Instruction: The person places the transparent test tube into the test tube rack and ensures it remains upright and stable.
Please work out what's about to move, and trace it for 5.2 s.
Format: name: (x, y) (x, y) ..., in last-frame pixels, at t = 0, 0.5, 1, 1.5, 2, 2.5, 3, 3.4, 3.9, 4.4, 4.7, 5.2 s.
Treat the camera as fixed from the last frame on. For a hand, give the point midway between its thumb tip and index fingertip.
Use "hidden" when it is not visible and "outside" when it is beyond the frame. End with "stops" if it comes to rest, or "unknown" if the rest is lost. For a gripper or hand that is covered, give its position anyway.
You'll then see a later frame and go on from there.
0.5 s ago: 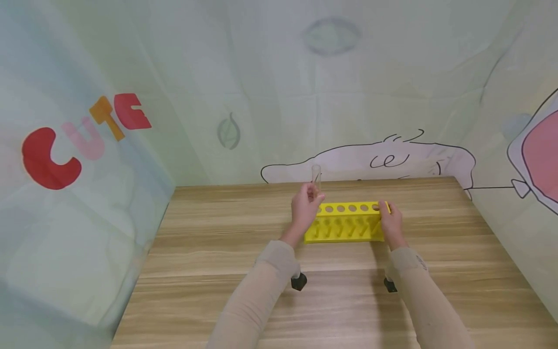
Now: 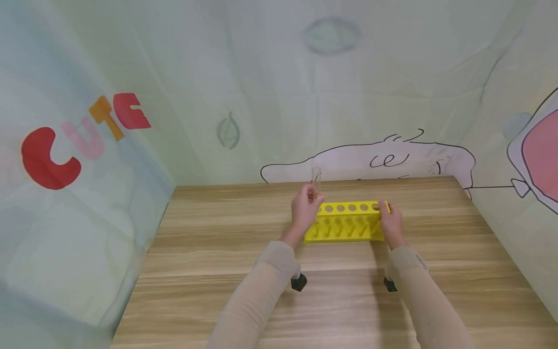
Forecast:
transparent test tube: (316, 192) (316, 194) (316, 195) (316, 196) (316, 197) (317, 199) (318, 203) stops

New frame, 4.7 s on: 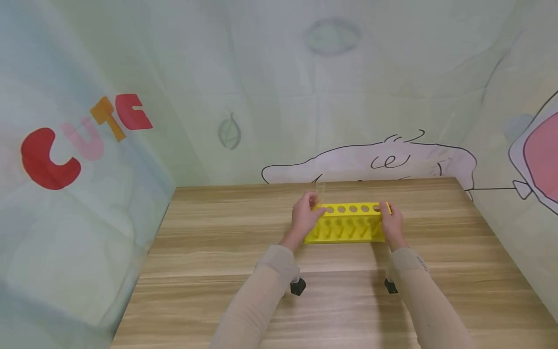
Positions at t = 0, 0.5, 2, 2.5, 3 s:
left hand: (311, 201) (308, 200) (292, 205) (285, 210) (277, 213)
right hand: (369, 201) (368, 202) (381, 201) (387, 207) (389, 212)

